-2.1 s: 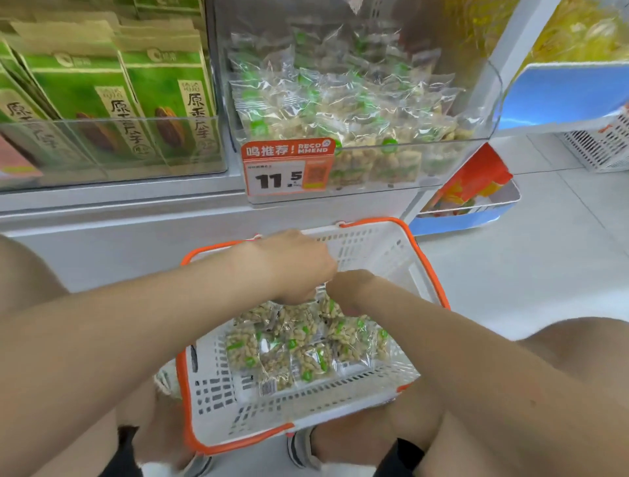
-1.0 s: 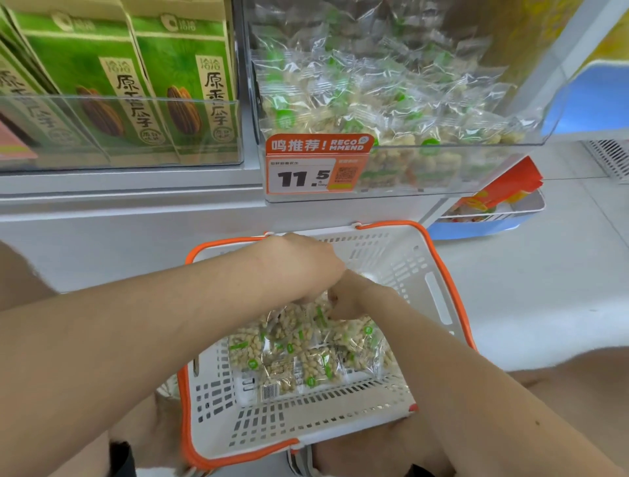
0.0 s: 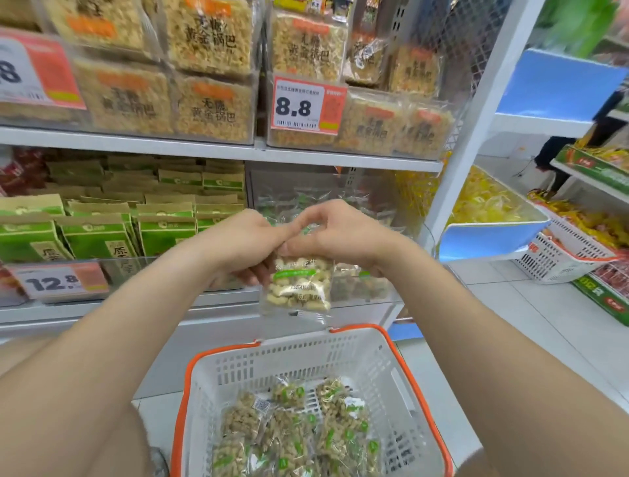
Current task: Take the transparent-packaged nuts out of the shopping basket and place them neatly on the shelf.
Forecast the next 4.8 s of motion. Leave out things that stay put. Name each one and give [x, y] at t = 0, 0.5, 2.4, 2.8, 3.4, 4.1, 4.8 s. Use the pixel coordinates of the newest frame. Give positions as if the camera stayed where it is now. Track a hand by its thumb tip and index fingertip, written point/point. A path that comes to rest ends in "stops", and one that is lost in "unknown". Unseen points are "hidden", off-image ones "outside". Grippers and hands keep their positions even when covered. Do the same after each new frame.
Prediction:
clear nut packet with green label: [298, 285] [295, 238] [298, 184] [274, 177] stops
left hand: [300, 226]/[281, 259] [274, 201]/[274, 222] [265, 253]/[261, 261] [265, 243]/[255, 247] [260, 246]/[252, 247] [277, 275]/[245, 291] [243, 380]/[238, 388]
right hand: [281, 250]/[296, 241] [297, 228]/[309, 223] [311, 189]/[322, 184] [287, 177]/[287, 181] [294, 201]/[277, 198] [276, 250]/[272, 260] [303, 412]/[300, 418]

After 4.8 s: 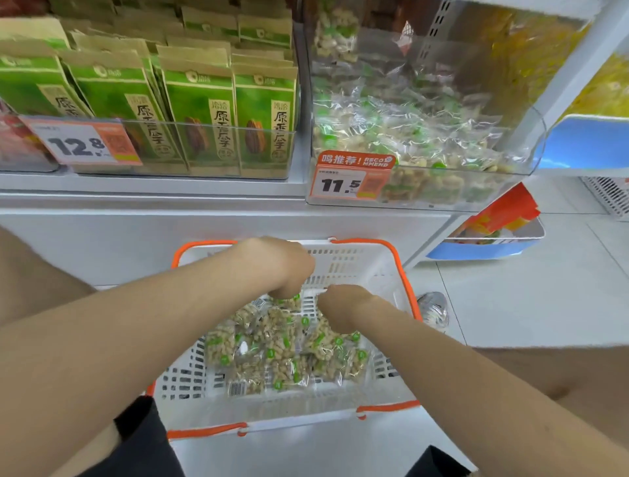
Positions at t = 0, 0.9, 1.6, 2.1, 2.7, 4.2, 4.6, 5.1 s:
clear nut packet with green label: hidden [307, 312] [339, 135] [358, 71] [331, 55] [329, 44] stops
left hand: [285, 274]/[281, 281] [281, 277]/[290, 282] [367, 102]/[328, 137] [341, 89]/[319, 86] [323, 111]/[317, 105] [312, 131]/[287, 139] [284, 255]/[281, 265] [229, 365]/[246, 347]
right hand: [341, 312]/[339, 317] [315, 305]/[314, 304] [386, 81]/[397, 80] [394, 41]/[390, 65] [352, 59]/[362, 44] [355, 67]/[331, 71] [314, 235]/[321, 246] [313, 287]/[317, 293]

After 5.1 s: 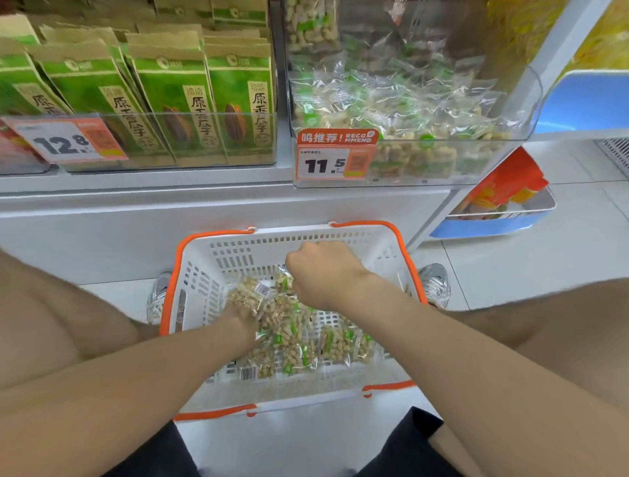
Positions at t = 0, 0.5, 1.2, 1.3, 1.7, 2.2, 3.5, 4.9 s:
clear nut packet with green label: hidden [264, 324] [324, 220] [332, 185] [335, 106] [355, 36] [314, 29] [313, 29]
left hand: [234, 352]/[251, 334] [238, 331]/[250, 324] [311, 191]/[287, 183] [311, 155]/[283, 152] [325, 19]/[308, 32] [280, 36]/[288, 41] [280, 47]/[290, 41] [259, 339]/[295, 328]
right hand: [306, 271]/[308, 275] [299, 266]/[298, 271] [362, 143]/[384, 176] [368, 102]/[375, 169] [355, 33]/[347, 67] [379, 12]/[381, 33] [343, 36]/[357, 39] [331, 277]/[328, 282]

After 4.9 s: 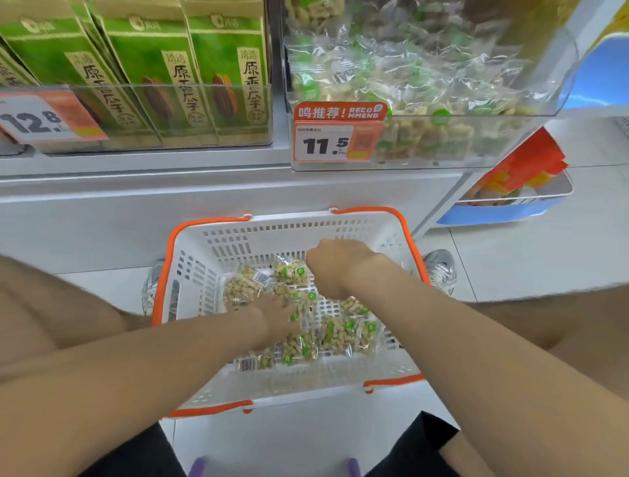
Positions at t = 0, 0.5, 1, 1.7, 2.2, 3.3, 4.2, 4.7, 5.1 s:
clear nut packet with green label: [290, 307] [299, 309] [308, 287] [328, 12] [402, 6] outside [318, 5] stops
left hand: [257, 330]/[295, 319] [288, 307]/[296, 306] [329, 239]/[318, 247] outside [293, 10]/outside [296, 30]/outside [285, 164]/[261, 165] [297, 272]/[294, 277] [291, 274]/[291, 282]
right hand: [332, 267]/[328, 273] [341, 267]/[339, 273] [343, 255]/[349, 245] [344, 30]/[359, 53] outside outside [326, 180]/[330, 203] [357, 298]/[355, 300] [372, 342]/[368, 342]

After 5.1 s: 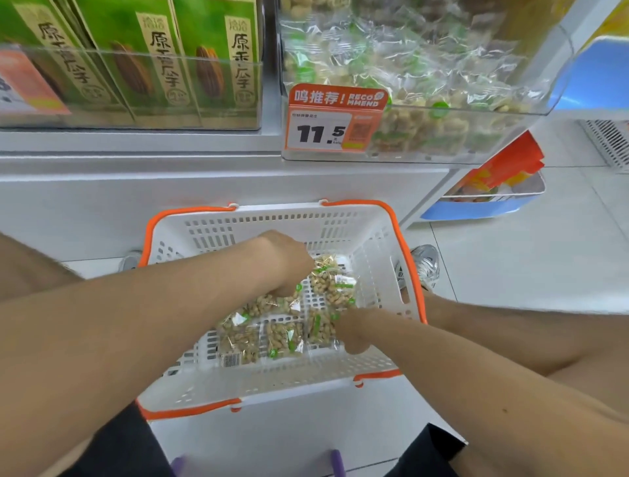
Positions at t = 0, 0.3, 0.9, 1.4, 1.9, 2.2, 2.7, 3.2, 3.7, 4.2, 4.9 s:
clear nut packet with green label: [320, 327] [317, 330] [286, 299] [282, 228] [326, 24] outside outside outside outside stops
clear nut packet with green label: [349, 330] [349, 330] [349, 330] [349, 330] [349, 330] [349, 330] [349, 330] [349, 330] [349, 330] [349, 330] [326, 338]
left hand: [278, 268]/[277, 276] [285, 268]/[282, 276] [255, 264]/[263, 269] [309, 200]/[281, 197] outside [284, 16]/outside [282, 16]/outside [285, 14]/outside [282, 189]/[258, 202] [280, 270]/[278, 280] [277, 268]/[276, 276]
right hand: [357, 335]/[352, 335] [340, 326]/[348, 334] [319, 291]/[311, 295] [308, 154]/[302, 139] outside outside outside outside [319, 236]/[330, 247] [352, 309]/[351, 307] [341, 325]/[338, 328]

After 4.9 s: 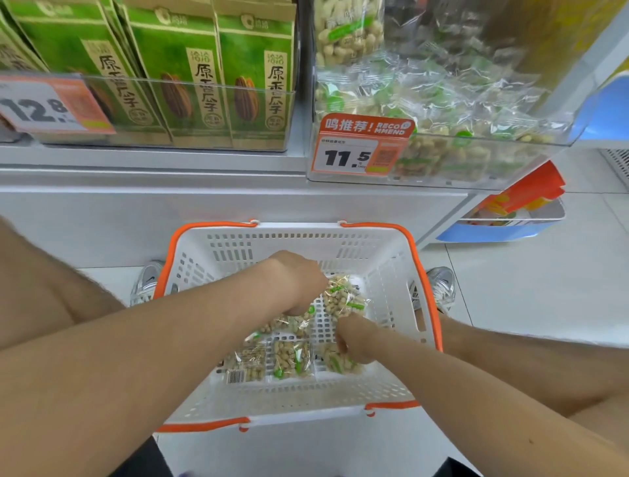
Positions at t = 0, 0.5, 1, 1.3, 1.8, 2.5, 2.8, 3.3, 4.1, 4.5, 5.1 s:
clear nut packet with green label: [340, 358] [328, 297] [399, 104] outside [451, 6] outside outside outside outside hidden hidden
clear nut packet with green label: [292, 358] [292, 358] [292, 358] [292, 358] [292, 358] [292, 358] [292, 358] [292, 358] [292, 358] [295, 358] [313, 345]
left hand: [294, 285]/[295, 292] [318, 312]/[305, 274] [406, 92]/[336, 118] outside/[382, 44] outside [362, 59]/[348, 25] [361, 56]/[348, 37] [367, 34]/[348, 43] [304, 319]/[291, 322] [308, 361]/[317, 354] [316, 336]/[313, 343]
right hand: [354, 345]/[351, 348] [342, 270]/[331, 276] [396, 21]/outside outside/[415, 12] outside/[455, 15] outside outside outside/[433, 11] [362, 290]/[363, 291] [349, 302]/[345, 304] [351, 296]/[349, 301]

